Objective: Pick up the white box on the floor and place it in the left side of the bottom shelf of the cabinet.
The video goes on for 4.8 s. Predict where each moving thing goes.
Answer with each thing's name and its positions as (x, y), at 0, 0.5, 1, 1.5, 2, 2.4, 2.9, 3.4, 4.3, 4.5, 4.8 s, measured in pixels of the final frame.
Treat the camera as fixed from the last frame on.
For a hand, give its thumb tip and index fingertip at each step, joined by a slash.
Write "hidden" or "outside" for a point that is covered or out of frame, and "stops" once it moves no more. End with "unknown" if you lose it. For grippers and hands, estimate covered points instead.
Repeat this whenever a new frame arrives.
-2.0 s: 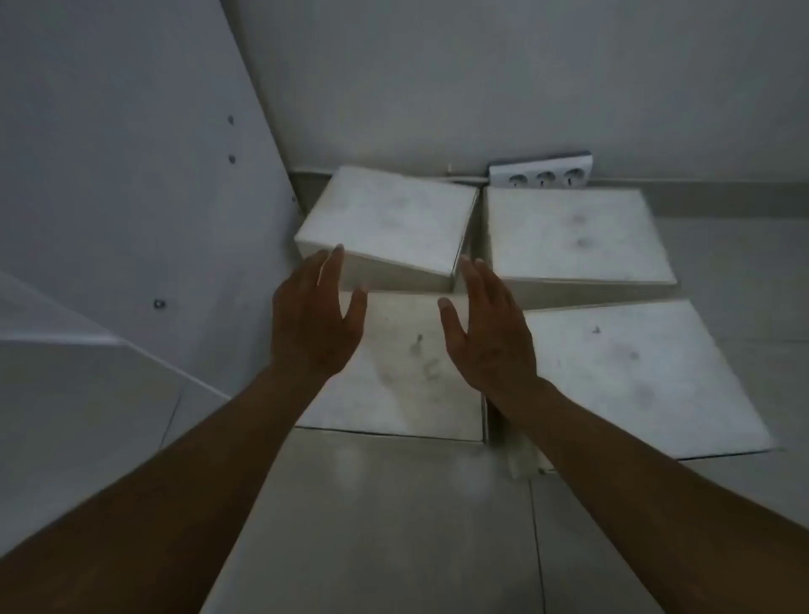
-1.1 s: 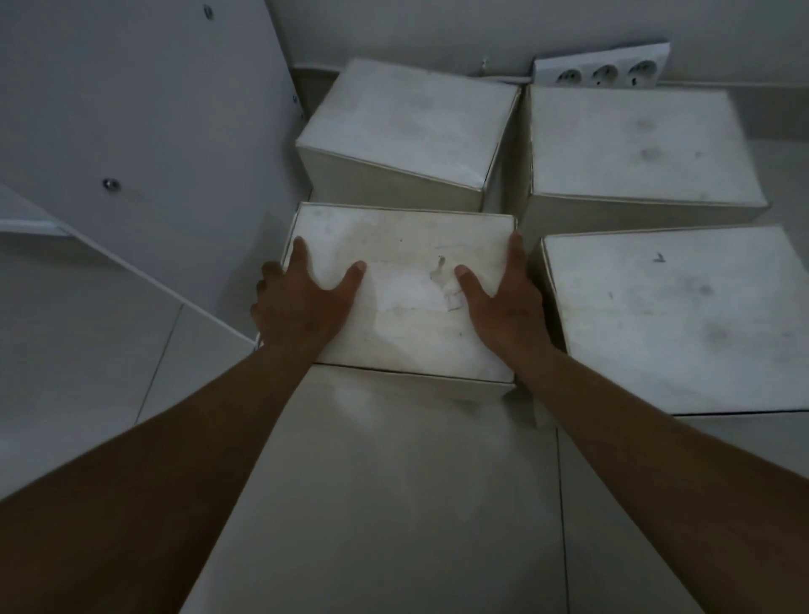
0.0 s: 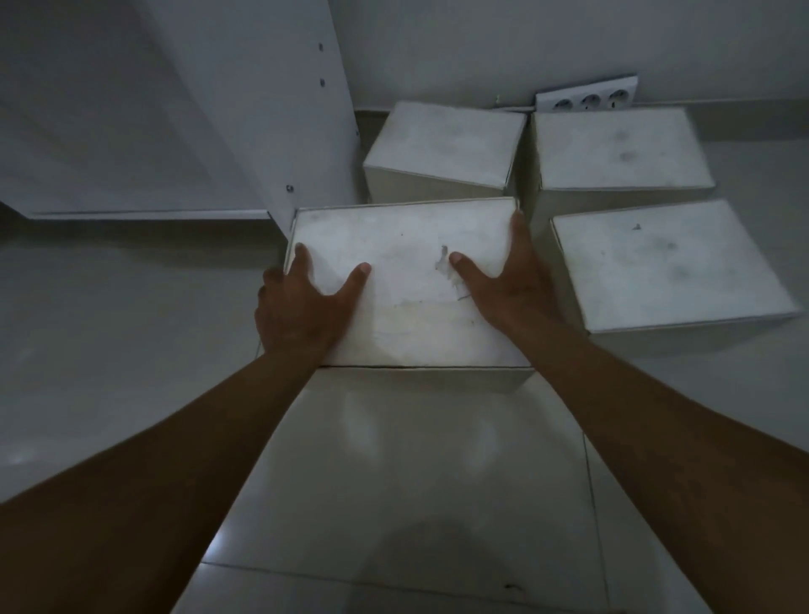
white box with torn patch: (407, 284) (278, 403) outside outside (85, 378) (130, 380) (126, 381) (144, 357) (159, 331) (181, 308) (204, 280)
left hand: (363, 264)/(302, 250) (265, 342)/(218, 298) (12, 368)/outside outside (110, 346)/(80, 322) (153, 355)/(121, 327) (138, 436)/(152, 360) (143, 357)/(131, 324) (207, 396)/(210, 323) (231, 363)/(228, 296) (247, 331)/(245, 268)
right hand: (453, 251)/(517, 210) (371, 347)/(466, 303) (122, 360)/(241, 300) (51, 319)/(157, 258) (175, 337)/(243, 302) (216, 349)/(278, 321) (202, 334)/(240, 299) (226, 354)/(278, 334) (236, 385)/(278, 341) (249, 357)/(312, 312) (268, 328)/(330, 285)

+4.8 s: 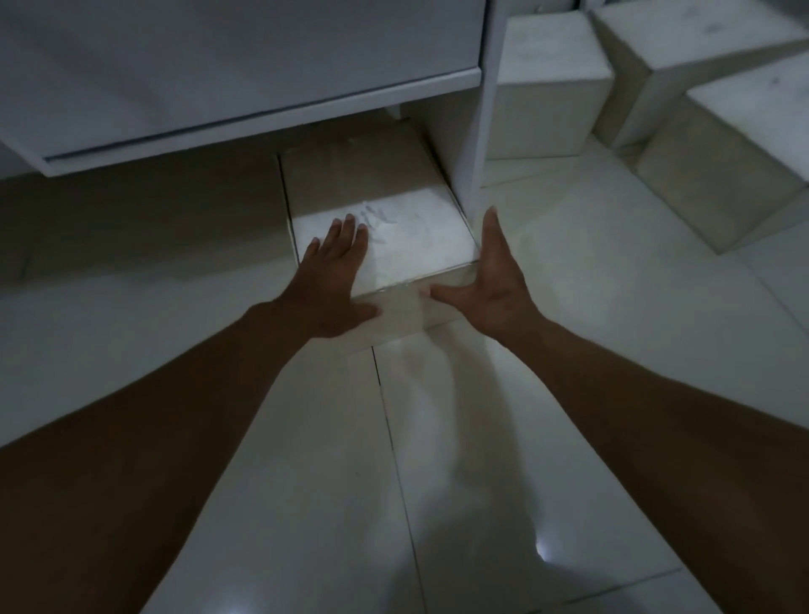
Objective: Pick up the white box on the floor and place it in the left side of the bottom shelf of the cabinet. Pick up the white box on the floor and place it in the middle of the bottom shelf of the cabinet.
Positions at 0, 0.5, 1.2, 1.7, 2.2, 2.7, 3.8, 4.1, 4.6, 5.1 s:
white box with torn patch: (373, 213) (368, 191) (368, 183) (357, 197) stops
white box with small dark mark: (740, 146) (740, 146) (740, 146) (740, 146) (740, 146) (740, 146) (740, 146) (740, 146) (655, 194) (650, 197)
left hand: (383, 305)/(362, 220) (374, 277)/(356, 187) (372, 264)/(354, 177) (394, 275)/(376, 205) (626, 118)/(610, 69) outside outside outside outside/(739, 79) outside/(729, 89)
right hand: (424, 287)/(492, 209) (414, 253)/(462, 194) (419, 245)/(469, 206) (448, 240)/(494, 194) (721, 64)/outside outside outside outside outside outside

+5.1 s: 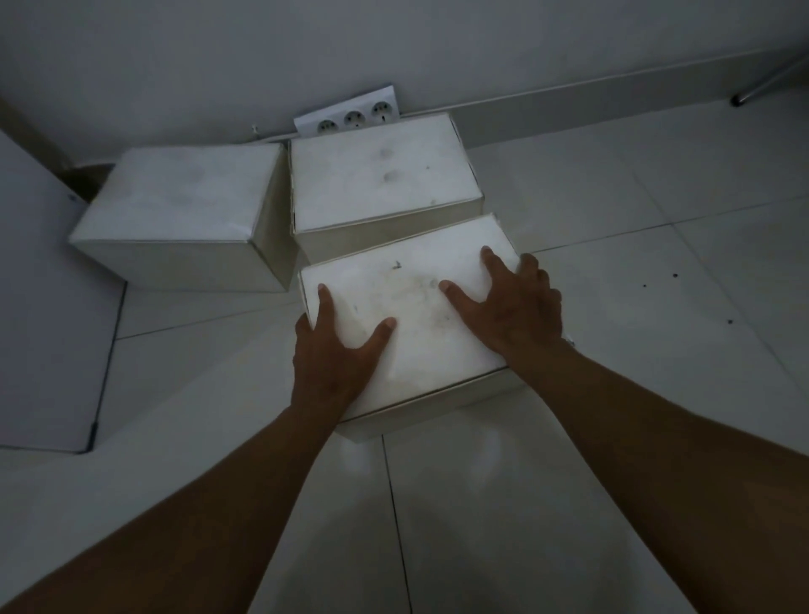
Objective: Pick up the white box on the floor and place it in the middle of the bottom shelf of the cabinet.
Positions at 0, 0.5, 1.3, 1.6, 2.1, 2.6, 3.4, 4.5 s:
white box with small dark mark: (415, 317) (320, 280) outside outside outside outside outside outside
left hand: (391, 316)/(318, 282) (257, 277)/(165, 237) outside outside outside outside outside outside
right hand: (448, 281)/(489, 248) (337, 228)/(398, 192) outside outside outside outside outside outside

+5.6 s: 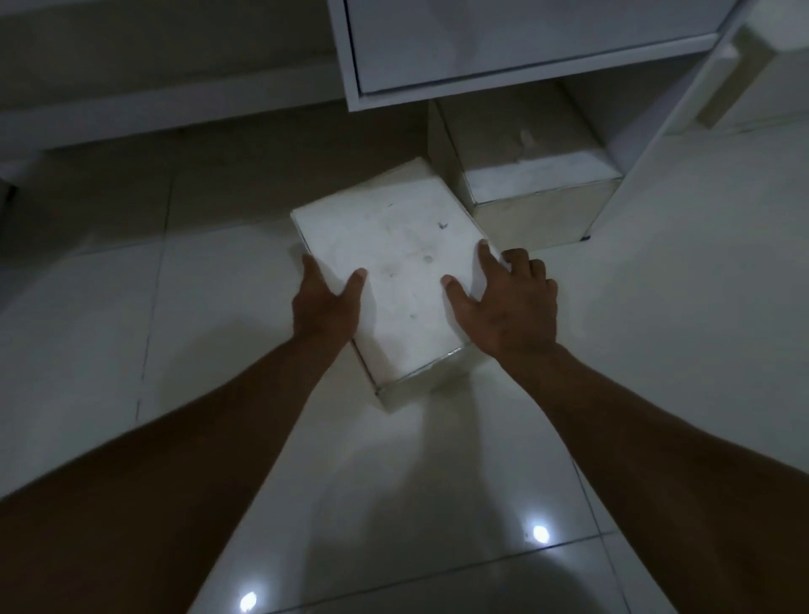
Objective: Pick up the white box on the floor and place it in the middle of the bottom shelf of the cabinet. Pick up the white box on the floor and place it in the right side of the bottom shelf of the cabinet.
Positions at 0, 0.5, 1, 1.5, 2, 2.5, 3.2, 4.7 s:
white box with small dark mark: (402, 272) (404, 254) (394, 206) (393, 176) (390, 168) stops
left hand: (365, 265)/(313, 251) (416, 370)/(401, 273) (384, 287)/(389, 222) (375, 244)/(379, 183) (373, 237)/(376, 175) (449, 208)/(445, 158) outside outside
right hand: (450, 277)/(487, 241) (447, 345)/(466, 268) (441, 273)/(441, 236) (441, 229)/(431, 200) (442, 228)/(425, 195) (514, 208)/(524, 167) outside outside

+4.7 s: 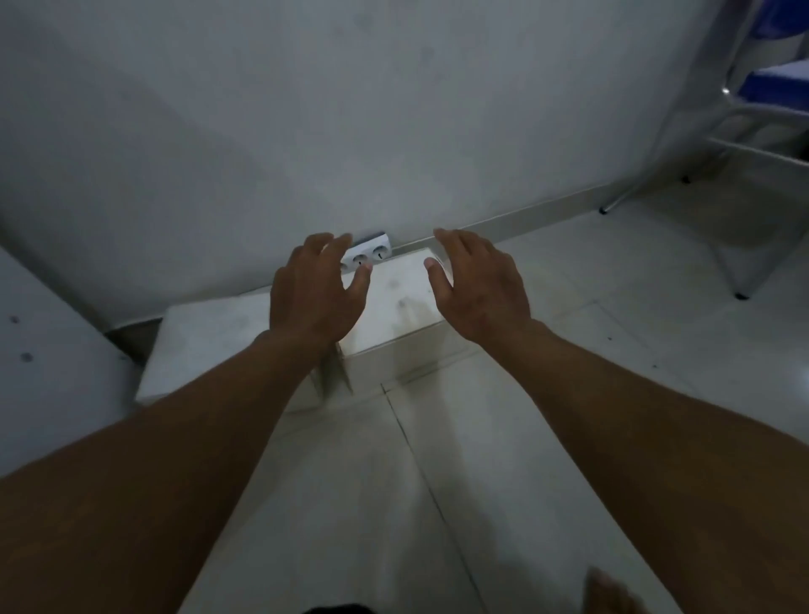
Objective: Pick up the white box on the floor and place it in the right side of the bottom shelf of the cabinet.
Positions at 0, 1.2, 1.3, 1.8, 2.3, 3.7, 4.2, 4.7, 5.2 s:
white box with two gray smudges: (398, 306) (394, 297) (393, 299) (408, 261) (377, 237) outside outside outside hidden
left hand: (364, 264)/(345, 236) (368, 297)/(322, 297) (368, 299)/(323, 298) (380, 260)/(326, 262) (349, 238)/(281, 235) outside outside unknown
right hand: (434, 261)/(444, 234) (415, 280)/(434, 260) (415, 280)/(433, 262) (427, 238)/(443, 221) (403, 216)/(420, 195) (238, 599)/(344, 485) outside outside unknown

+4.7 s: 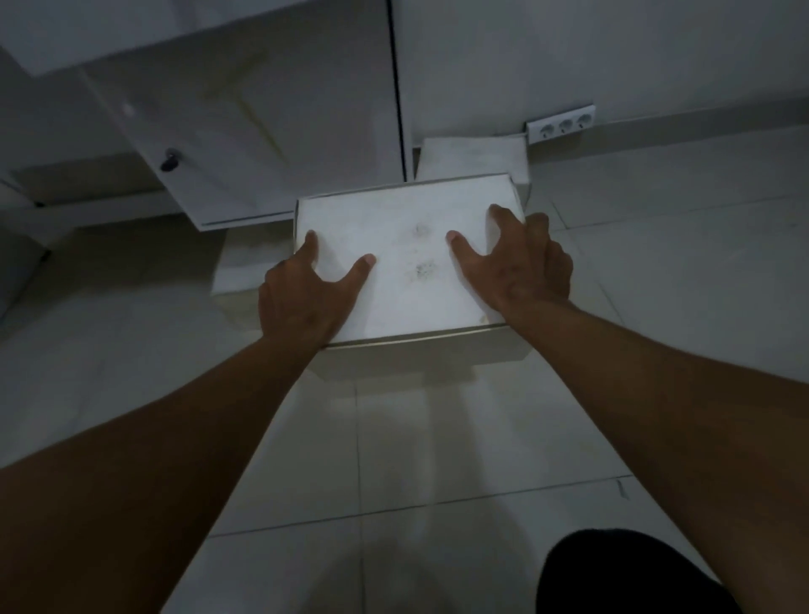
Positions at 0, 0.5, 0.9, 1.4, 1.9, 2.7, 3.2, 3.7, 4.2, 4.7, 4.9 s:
white box with two gray smudges: (410, 261) (200, 295) (44, 324) (42, 330) (91, 339) (109, 359) (109, 359) (119, 343) (127, 338) (117, 335) (126, 329)
left hand: (372, 253)/(303, 229) (138, 291)/(97, 257) outside outside (46, 339)/(17, 319) (77, 361)/(56, 339) (78, 413)/(90, 360) (75, 367)/(76, 337) (102, 341)/(90, 336) (101, 404)/(114, 348) (114, 400)/(117, 342)
right hand: (454, 233)/(495, 208) (236, 271)/(297, 244) (77, 297)/(150, 267) (77, 307)/(138, 281) (116, 322)/(159, 299) (134, 346)/(174, 323) (121, 332)/(158, 298) (137, 337)/(188, 308) (131, 356)/(184, 325) (137, 401)/(152, 351) (146, 391)/(153, 343)

